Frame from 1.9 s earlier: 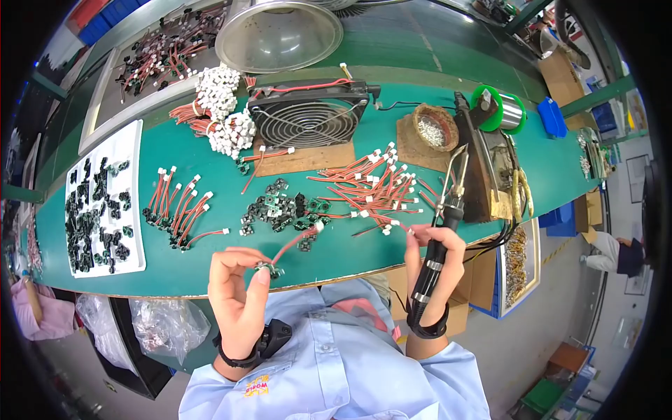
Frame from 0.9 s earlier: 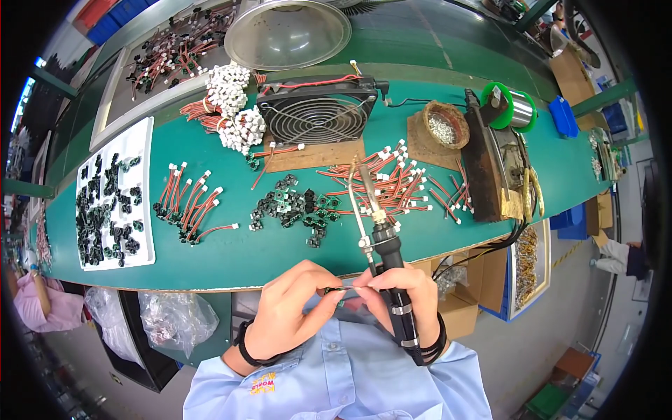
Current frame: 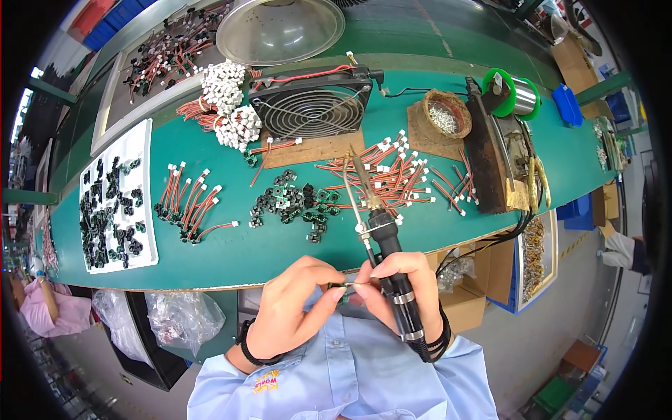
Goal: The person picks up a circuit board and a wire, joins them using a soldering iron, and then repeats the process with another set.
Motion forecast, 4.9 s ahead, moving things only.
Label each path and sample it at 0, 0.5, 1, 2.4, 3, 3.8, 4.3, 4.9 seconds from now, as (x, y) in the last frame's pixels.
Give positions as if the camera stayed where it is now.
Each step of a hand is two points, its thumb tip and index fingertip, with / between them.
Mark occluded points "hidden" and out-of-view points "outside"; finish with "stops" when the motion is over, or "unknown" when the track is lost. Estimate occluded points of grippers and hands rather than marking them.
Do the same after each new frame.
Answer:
black soldering iron: (387, 241) (383, 241) (365, 248) (364, 250) (362, 249) (361, 247) (392, 236) (382, 308)
small green circuit board with lead: (338, 288) (327, 280) (323, 285) (326, 285) (324, 287) (322, 287) (320, 283) (289, 249)
red wire with white connector: (352, 283) (346, 296) (332, 305) (333, 306) (333, 304) (332, 304) (344, 291) (292, 223)
left hand: (335, 291)/(336, 279) (321, 283)/(321, 256) (309, 278)/(328, 261) (311, 280)/(330, 264) (308, 283)/(327, 267) (313, 286)/(327, 267) (315, 282)/(316, 274) (289, 251)/(277, 252)
right hand: (356, 290)/(376, 267) (354, 295)/(379, 273) (336, 312)/(353, 289) (339, 307)/(354, 289) (336, 307)/(358, 289) (335, 307)/(358, 286) (352, 289)/(370, 266) (376, 340)/(387, 313)

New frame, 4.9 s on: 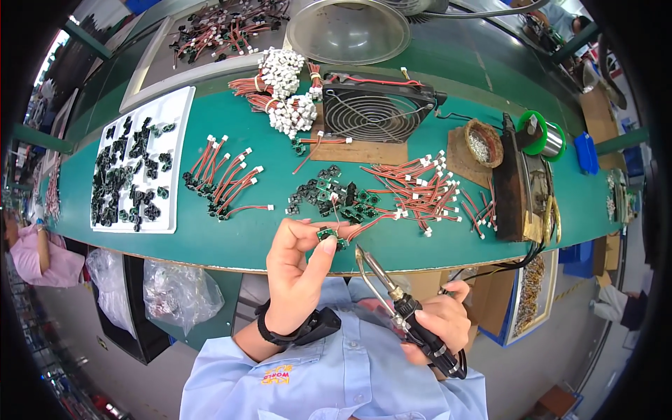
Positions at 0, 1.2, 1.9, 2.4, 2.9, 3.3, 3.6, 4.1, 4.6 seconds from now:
black soldering iron: (406, 310) (402, 311) (402, 318) (419, 325) (470, 269) (428, 220) (437, 219) (406, 251) (408, 250)
small green circuit board with lead: (332, 238) (334, 242) (333, 244) (330, 245) (300, 233) (220, 215) (224, 209) stops
red wire with white connector: (337, 215) (337, 216) (338, 219) (337, 220) (317, 199) (236, 192) (244, 184) stops
red wire with white connector: hidden hidden hidden hidden hidden hidden (403, 224) (369, 273) (374, 278)
left hand: (331, 241)/(319, 240) (334, 247)/(324, 247) (336, 249)/(324, 249) (330, 251)/(320, 246) (286, 233)/(289, 227) (220, 221)/(219, 220) (231, 230)/(217, 214) (356, 279)/(357, 272) (359, 282)/(361, 277)
right hand: (394, 340)/(412, 314) (393, 339)/(407, 314) (390, 342)/(403, 325) (402, 354)/(422, 330) (451, 285)/(476, 269) (415, 230)/(420, 218) (410, 230)/(420, 220) (383, 291)/(389, 275) (384, 290)/(391, 273)

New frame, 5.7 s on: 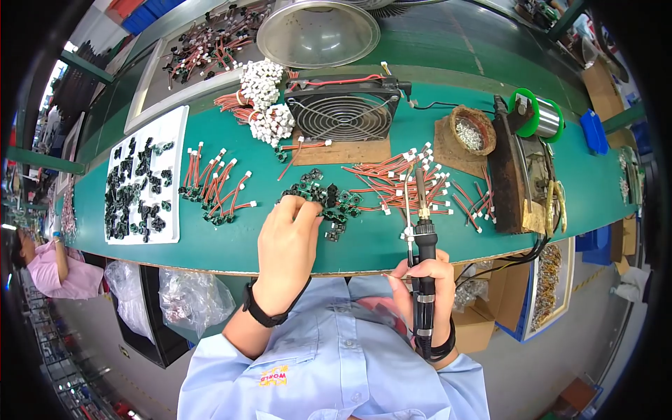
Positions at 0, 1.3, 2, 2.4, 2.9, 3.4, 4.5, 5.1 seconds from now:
black soldering iron: (425, 247) (386, 244) (384, 248) (391, 245) (384, 248) (384, 247) (384, 246) (380, 250)
red wire with white connector: (397, 277) (355, 300) stops
left hand: (312, 220)/(312, 209) (324, 289)/(330, 276) (331, 297)/(337, 286) (327, 292)/(335, 280) (325, 293)/(329, 280) (327, 292)/(333, 281) stops
right hand: (392, 279)/(413, 272) (348, 302)/(375, 284) (354, 299)/(377, 291) (352, 302)/(378, 288) (345, 303)/(376, 292) (346, 301)/(375, 293) (350, 300)/(376, 288) (352, 302)/(372, 293)

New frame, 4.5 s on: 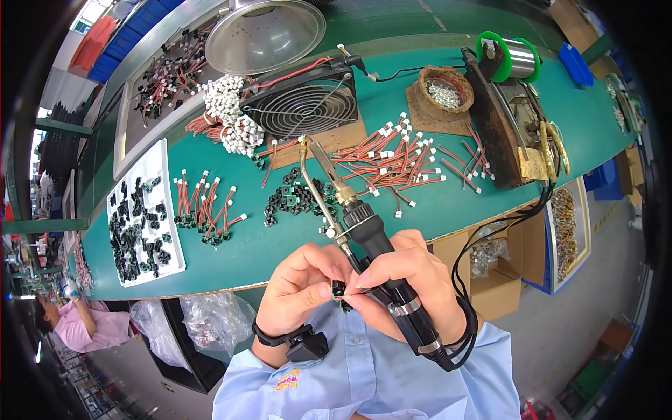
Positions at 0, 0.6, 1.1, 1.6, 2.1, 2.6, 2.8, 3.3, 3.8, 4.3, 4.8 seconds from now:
black soldering iron: (370, 232) (366, 237) (378, 229) (423, 271) (396, 295) (396, 294) (396, 294) (394, 298) (396, 300) (415, 288) (475, 185)
red wire with white connector: (355, 294) (353, 297) (359, 289) (341, 220) (336, 214) (336, 215) (336, 215) (335, 214) (333, 216) (331, 217) (351, 241)
small green circuit board: (341, 294) (341, 295) (338, 292) (316, 249) (314, 244) (315, 243) (315, 244) (314, 244) (310, 246) (311, 247) (312, 264)
left hand: (325, 290)/(332, 279) (325, 290)/(333, 274) (329, 293)/(329, 277) (314, 248)/(303, 245) stops
right hand: (349, 294)/(365, 279) (352, 295)/(362, 285) (362, 291)/(371, 277) (398, 313)/(428, 279) (393, 324)/(397, 304) unknown

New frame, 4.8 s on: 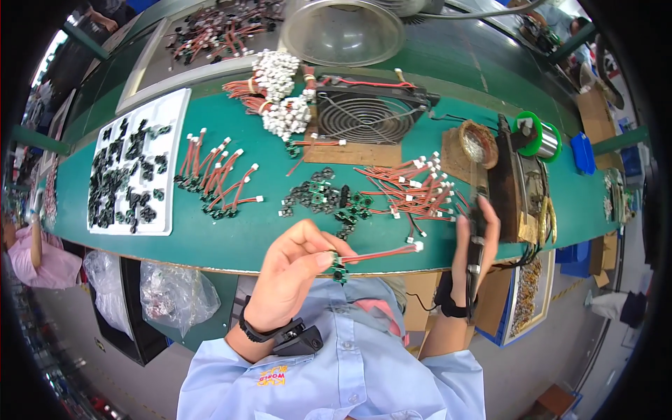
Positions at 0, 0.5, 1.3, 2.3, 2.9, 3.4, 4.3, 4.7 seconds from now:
black soldering iron: (477, 231) (430, 234) (469, 265) (410, 261) (398, 271) (378, 267) (392, 232) (386, 235)
red wire with white connector: (382, 253) (344, 215) (385, 278) hidden hidden hidden (361, 259) (358, 260)
small green circuit board: (338, 267) (316, 245) (355, 286) hidden hidden (336, 303) (344, 262) (344, 264)
red wire with white connector: hidden (410, 226) (403, 281) (382, 280) (379, 295) (358, 303) (358, 279) (355, 281)
left hand: (327, 258)/(323, 254) (312, 247)/(302, 237) (362, 273)/(365, 276) (372, 284)/(369, 280) (362, 306)/(367, 299) (341, 310)/(343, 303) (331, 258)/(346, 241) (331, 255)/(349, 243)
right hand: (467, 219)/(488, 203) (416, 242)/(425, 235) (412, 287)/(451, 284) (383, 296)/(401, 273) (389, 309)/(391, 293) (361, 308)/(375, 292) (357, 281)/(388, 261) (350, 282)/(381, 265)

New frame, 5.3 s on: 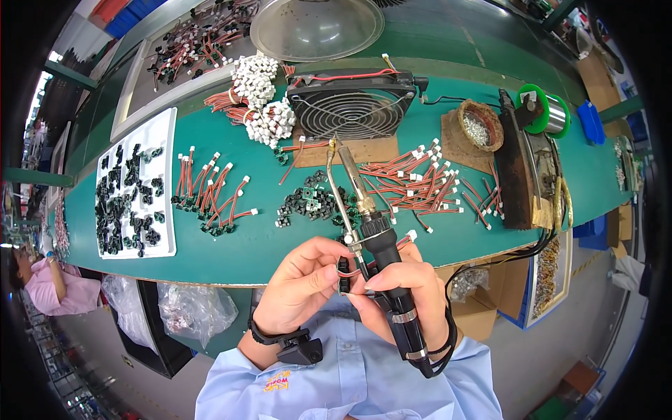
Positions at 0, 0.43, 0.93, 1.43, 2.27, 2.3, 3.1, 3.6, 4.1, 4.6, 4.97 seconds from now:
black soldering iron: (380, 243) (381, 241) (379, 240) (382, 240) (416, 289) (413, 294) (397, 304) (398, 305) (398, 306) (399, 310) (400, 312)
red wire with white connector: (356, 272) (356, 272) (356, 274) (362, 276) (348, 227) (347, 226) (346, 225) (346, 224) (347, 226) stops
small green circuit board: (343, 275) (343, 274) (343, 277) (344, 278) (316, 240) (313, 240) (316, 241) (318, 244) (318, 247) stops
red wire with white connector: (353, 294) (353, 292) (354, 292) (356, 293) (326, 212) stops
left hand: (328, 268)/(344, 250) (327, 270)/(341, 252) (329, 278)/(341, 257) (334, 281)/(341, 260) (311, 245)/(311, 239) (310, 243)/(310, 238) (317, 248)/(308, 242) (320, 249)/(308, 247) (319, 252)/(308, 250) stops
right hand: (354, 296)/(372, 277) (354, 294)/(372, 276) (354, 294)/(376, 274) (358, 295)/(380, 272) (400, 328)/(435, 288) (398, 330)/(427, 294) (390, 334)/(400, 312) (391, 334)/(401, 312) (391, 332)/(401, 314) (391, 337)/(400, 319) (390, 338)/(401, 321)

